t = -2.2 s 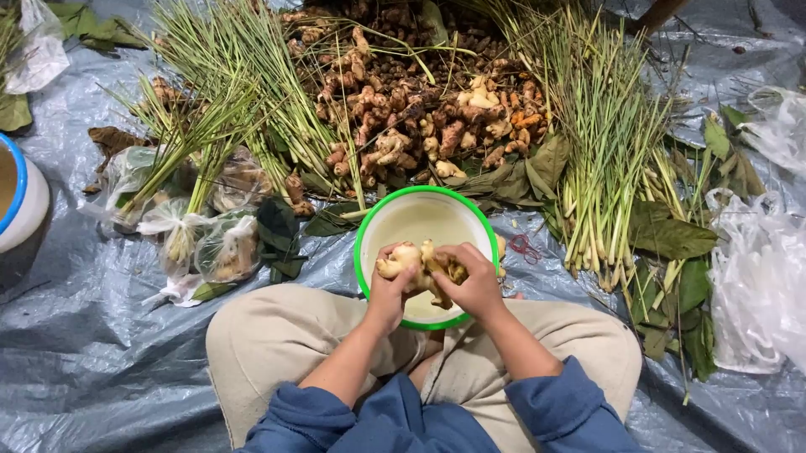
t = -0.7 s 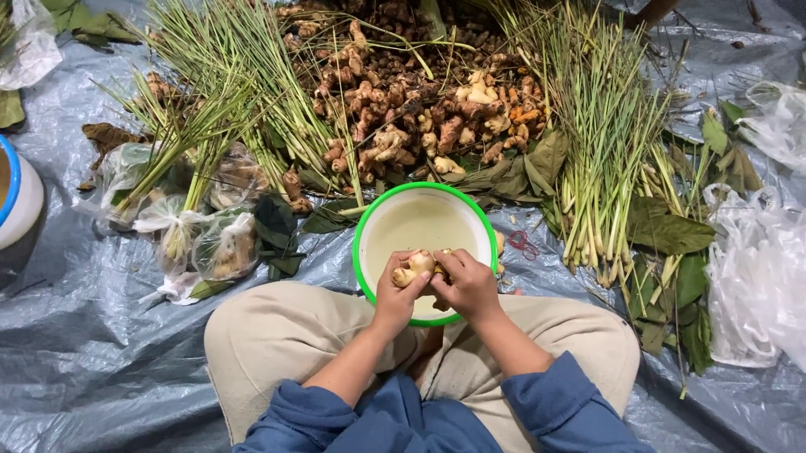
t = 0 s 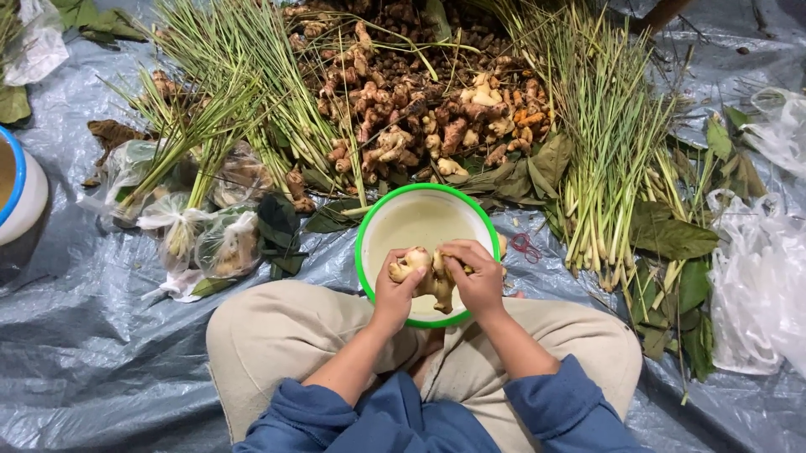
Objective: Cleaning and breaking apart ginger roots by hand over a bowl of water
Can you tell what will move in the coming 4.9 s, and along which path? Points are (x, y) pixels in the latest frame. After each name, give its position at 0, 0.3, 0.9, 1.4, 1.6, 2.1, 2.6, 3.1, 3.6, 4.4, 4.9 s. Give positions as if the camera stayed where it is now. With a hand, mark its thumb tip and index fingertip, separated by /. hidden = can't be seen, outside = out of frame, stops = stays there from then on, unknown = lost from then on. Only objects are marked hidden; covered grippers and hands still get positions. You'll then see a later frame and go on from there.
pale knobby ginger root: (423, 272) (419, 270) (436, 288) (430, 270) (427, 267) (406, 256) (415, 260) stops
small yellow-brown scrubber: (457, 266) (449, 264) (462, 264) (479, 252) (476, 255) (489, 261) (463, 258) (451, 261) stops
left hand: (423, 268)/(414, 250) (433, 278)/(422, 256) (448, 293)/(448, 278) (442, 300)/(446, 280) (437, 290)/(441, 272) (409, 261)/(393, 240) (407, 260)/(395, 241) (410, 261)/(399, 247) (417, 264)/(406, 248) (399, 256)/(390, 248) (412, 262)/(400, 248)
right hand: (443, 256)/(438, 248) (438, 261)/(431, 242) (452, 253)/(454, 262) (473, 235)/(469, 231) (468, 238)/(465, 231) (509, 240)/(477, 249) (433, 264)/(452, 257) (428, 271)/(445, 248) (429, 273)/(449, 250) (429, 270)/(428, 271) (431, 266)/(443, 229)

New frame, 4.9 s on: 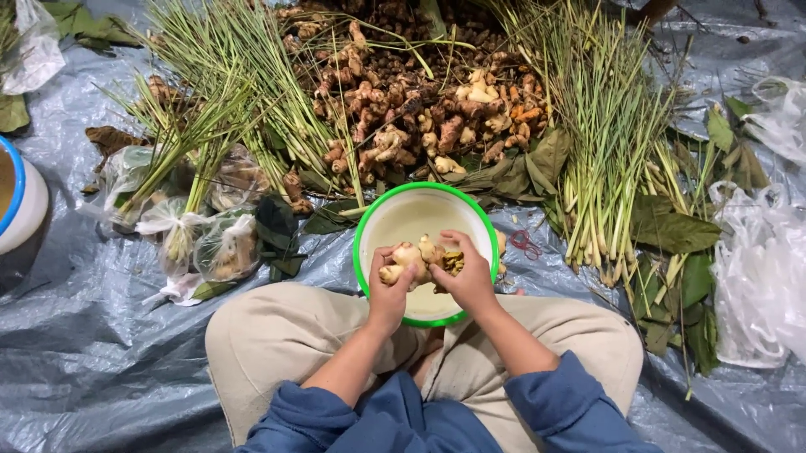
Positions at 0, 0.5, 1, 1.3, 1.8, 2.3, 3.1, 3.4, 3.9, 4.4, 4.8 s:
left hand: (412, 263)/(400, 249) (423, 270)/(412, 246) (413, 273)/(414, 275) (415, 273)/(416, 272) (416, 274)/(418, 263) (418, 273)/(417, 267) (413, 277)/(422, 256) (413, 277)/(419, 260) (413, 277)/(420, 264) (407, 268)/(413, 257) (416, 269)/(418, 257)
right hand: (431, 267)/(443, 229) (430, 270)/(438, 246) (445, 263)/(441, 245) (441, 264)/(437, 253) (441, 262)/(435, 257) (441, 262)/(436, 256) (443, 262)/(436, 252) (443, 262)/(438, 252) (442, 264)/(436, 252) (440, 262)/(440, 249) (445, 261)/(444, 252)

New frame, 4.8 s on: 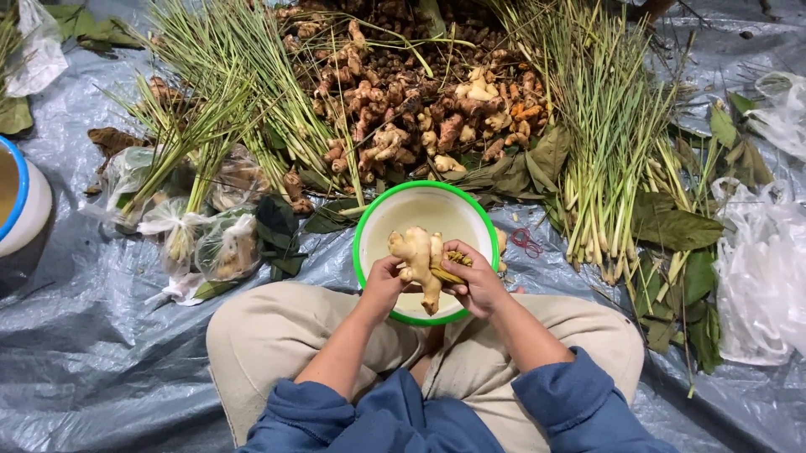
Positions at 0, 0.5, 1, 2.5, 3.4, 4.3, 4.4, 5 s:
pale knobby ginger root: (418, 260) (413, 258) (431, 249) (414, 263) (418, 267) (414, 275) stops
small yellow-brown scrubber: (452, 267) (450, 264) (461, 258) (447, 259) (474, 265) (440, 259) (440, 262) (458, 274)
left hand: (416, 270)/(418, 257) (410, 263)/(413, 252) (400, 253)/(398, 247) (416, 263)/(405, 238) (413, 263)/(405, 243) (413, 270)/(407, 247) stops
right hand: (445, 262)/(444, 253) (438, 263)/(441, 249) (451, 257)/(454, 245) (435, 271)/(430, 265) (455, 260)/(463, 265) (429, 274)/(419, 268) (428, 275)/(418, 270) (444, 265)/(442, 260)

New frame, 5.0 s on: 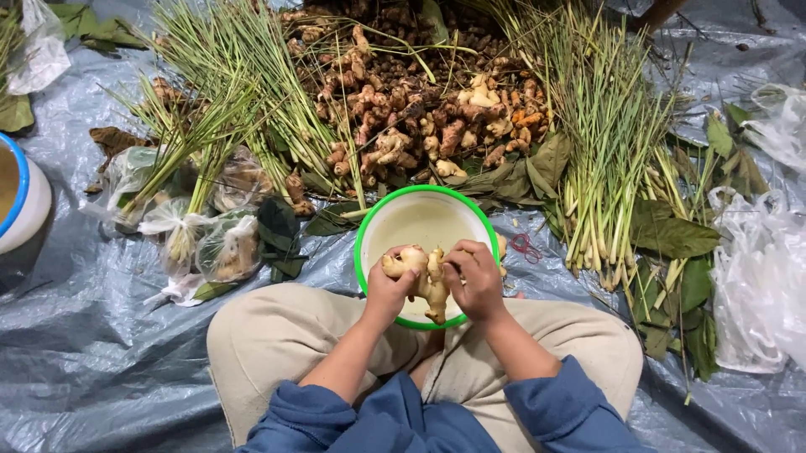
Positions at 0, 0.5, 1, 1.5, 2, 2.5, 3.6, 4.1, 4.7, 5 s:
pale knobby ginger root: (421, 276) (411, 267) (413, 271) (415, 275) (413, 272) (415, 279) (416, 284) (424, 282) (425, 257) (423, 257)
small yellow-brown scrubber: (460, 273) (451, 274) (443, 276) (448, 275) (450, 279) (450, 276) (452, 274) (460, 274) stops
left hand: (417, 270)/(412, 250) (413, 265)/(408, 247) (416, 274)/(409, 248) (425, 280)/(418, 255) (421, 278)/(415, 254) (429, 285)/(421, 259) (429, 289)/(424, 264) (434, 290)/(432, 266) (434, 290)/(441, 282) (431, 296)/(441, 285)
right hand: (445, 263)/(443, 259) (423, 270)/(419, 263) (428, 276)/(425, 267) (431, 279)/(432, 272) (430, 279)/(430, 269) (433, 278)/(433, 271) (433, 282)/(437, 273) (448, 278)/(442, 263) (442, 276)/(439, 269) (442, 271)/(439, 273)

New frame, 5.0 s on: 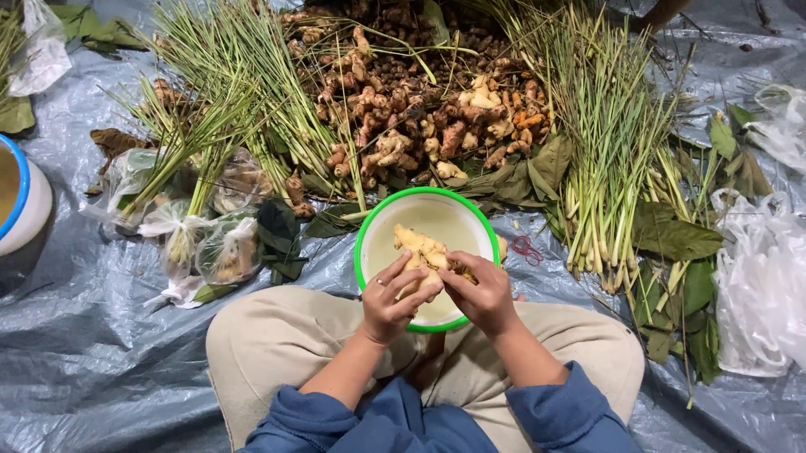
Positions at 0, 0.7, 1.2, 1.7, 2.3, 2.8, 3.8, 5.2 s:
pale knobby ginger root: (422, 258) (430, 258) (428, 257) (430, 260) (428, 268) (430, 279) (434, 281) (396, 265)
left hand: (430, 297)/(440, 287) (443, 305)/(448, 296) (442, 303)/(448, 296) (448, 308)/(454, 299) (427, 298)/(398, 229) (435, 293)/(409, 247) (440, 298)/(413, 249) (394, 265)/(370, 246)
right hand: (441, 272)/(438, 274) (447, 276)/(442, 268) (450, 276)/(443, 275) (446, 271)/(443, 271) (444, 264)/(439, 262) (442, 275)/(442, 275) (459, 263)/(456, 265) (450, 270)/(451, 264)

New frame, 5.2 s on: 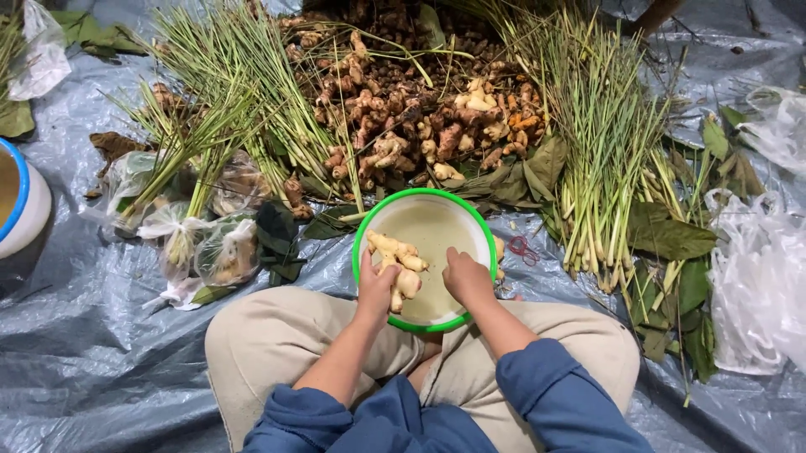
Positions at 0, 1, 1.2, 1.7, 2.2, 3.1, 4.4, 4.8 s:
small yellow-brown scrubber: hidden (431, 262) (440, 257) (436, 258) (432, 260) hidden (432, 254) (441, 247)
left hand: (395, 264)/(371, 246) (395, 260)/(372, 241) (394, 259)/(371, 241) (399, 259)/(372, 241) (381, 248)/(369, 237) (396, 256)/(377, 239) (381, 255)/(373, 239) (383, 256)/(373, 237)
right hand: (450, 270)/(452, 263) (433, 266)/(443, 272) (441, 265)/(441, 261) (439, 292)/(437, 285) (432, 263)/(426, 267) (439, 268)/(442, 266) (426, 264)/(421, 251) (431, 239)/(437, 262)

